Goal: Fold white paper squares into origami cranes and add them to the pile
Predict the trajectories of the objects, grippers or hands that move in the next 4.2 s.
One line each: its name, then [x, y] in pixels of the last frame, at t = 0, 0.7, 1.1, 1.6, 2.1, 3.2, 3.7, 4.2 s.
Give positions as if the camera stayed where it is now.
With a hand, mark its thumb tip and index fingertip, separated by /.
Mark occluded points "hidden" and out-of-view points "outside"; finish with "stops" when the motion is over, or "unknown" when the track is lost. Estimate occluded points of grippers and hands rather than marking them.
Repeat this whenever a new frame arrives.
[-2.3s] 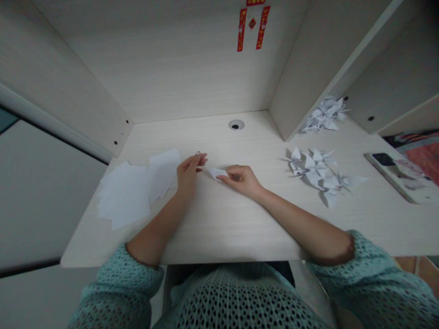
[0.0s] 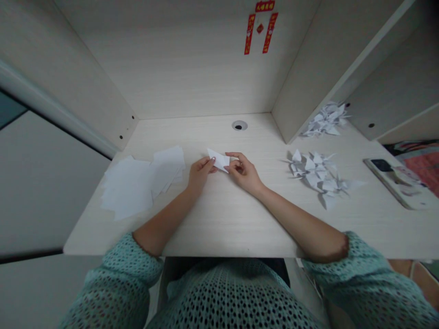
partly folded white origami paper: [219, 161] [217, 157] [217, 158] [216, 159] [214, 158] [220, 161] [223, 165] [226, 170]
left hand: [217, 159]/[219, 161] [218, 157]/[217, 155] [217, 158]/[217, 161] [213, 156]/[213, 159] [212, 156]/[212, 154] [228, 168]/[221, 154] [229, 169]/[223, 155] [234, 177]/[226, 165]
right hand: [226, 168]/[227, 155] [224, 173]/[220, 159] [226, 171]/[219, 168] [225, 174]/[216, 171] [227, 174]/[220, 168] [227, 170]/[229, 170] [234, 167]/[232, 167] [231, 175]/[227, 168]

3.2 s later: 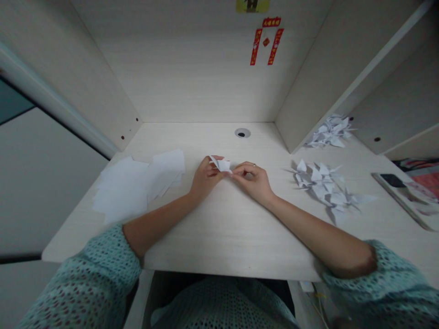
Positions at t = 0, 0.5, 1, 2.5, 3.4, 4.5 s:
partly folded white origami paper: [222, 165] [225, 170] [228, 176] [229, 173] [227, 166] [229, 169]
left hand: [230, 174]/[223, 159] [231, 175]/[225, 161] [236, 183]/[229, 171] [233, 177]/[231, 160] [224, 170]/[226, 159] [225, 175]/[223, 160]
right hand: [230, 175]/[231, 176] [236, 173]/[235, 172] [233, 181]/[230, 173] [237, 176]/[228, 167] [240, 173]/[232, 157] [232, 176]/[229, 162]

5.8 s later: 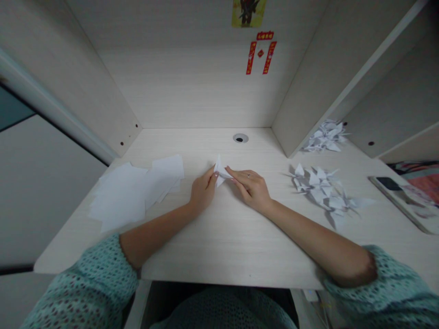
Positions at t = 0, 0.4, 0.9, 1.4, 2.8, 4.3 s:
partly folded white origami paper: [222, 172] [220, 170] [225, 171] [225, 173] [232, 173] [230, 176]
left hand: [217, 173]/[222, 171] [214, 169]/[222, 168] [220, 174]/[219, 160] [221, 182]/[223, 162] [229, 185]/[234, 179] [228, 180]/[231, 177]

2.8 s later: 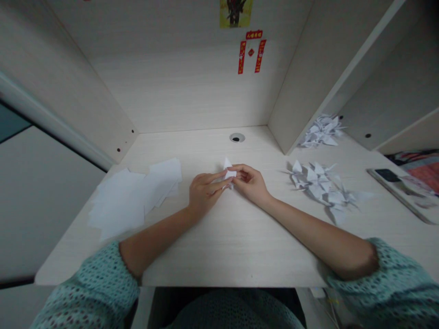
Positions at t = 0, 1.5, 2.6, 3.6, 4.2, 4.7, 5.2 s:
partly folded white origami paper: [229, 174] [227, 177] [224, 174] [225, 178] [225, 181] [225, 183] [224, 185]
left hand: [227, 186]/[232, 179] [226, 181]/[229, 178] [223, 178]/[224, 169] [226, 179]/[224, 183] [223, 177]/[222, 185] [223, 176]/[220, 183] [219, 172]/[222, 180]
right hand: [229, 179]/[228, 171] [228, 183]/[220, 174] [229, 179]/[229, 175] [229, 178]/[231, 171] [228, 178]/[226, 172] [226, 180]/[227, 182] [223, 186]/[226, 191]

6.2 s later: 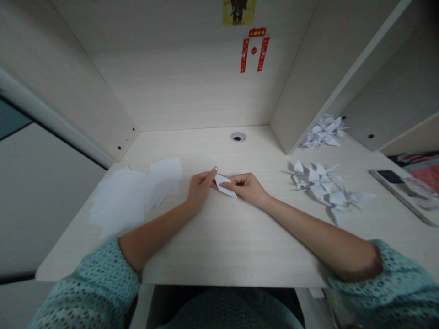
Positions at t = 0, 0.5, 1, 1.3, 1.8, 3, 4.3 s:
partly folded white origami paper: [224, 185] [226, 181] [227, 182] [226, 182] [218, 177] [223, 185] [223, 173]
left hand: [217, 169]/[223, 181] [225, 176]/[226, 179] [225, 177]/[218, 187] [221, 173]/[217, 188] [214, 167]/[218, 175] [221, 172]/[225, 176] [221, 172]/[222, 171]
right hand: [222, 184]/[231, 193] [224, 180]/[230, 189] [222, 185]/[232, 193] [221, 186]/[225, 193] [222, 186]/[220, 188] [223, 183]/[223, 190] [230, 177]/[226, 171]

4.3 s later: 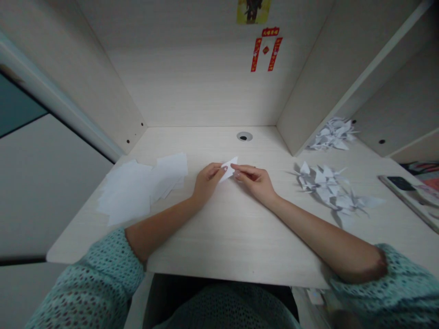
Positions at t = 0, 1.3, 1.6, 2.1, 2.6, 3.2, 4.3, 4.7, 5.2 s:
partly folded white origami paper: [228, 170] [231, 168] [233, 169] [233, 170] [234, 169] [237, 166] [236, 169] stops
right hand: [235, 174]/[231, 168] [234, 175]/[234, 171] [237, 169]/[236, 171] [235, 173]/[234, 170] [236, 171]/[235, 173] [241, 167]/[241, 168] [237, 170]/[237, 171] [236, 171]/[235, 171] [235, 173]/[234, 170]

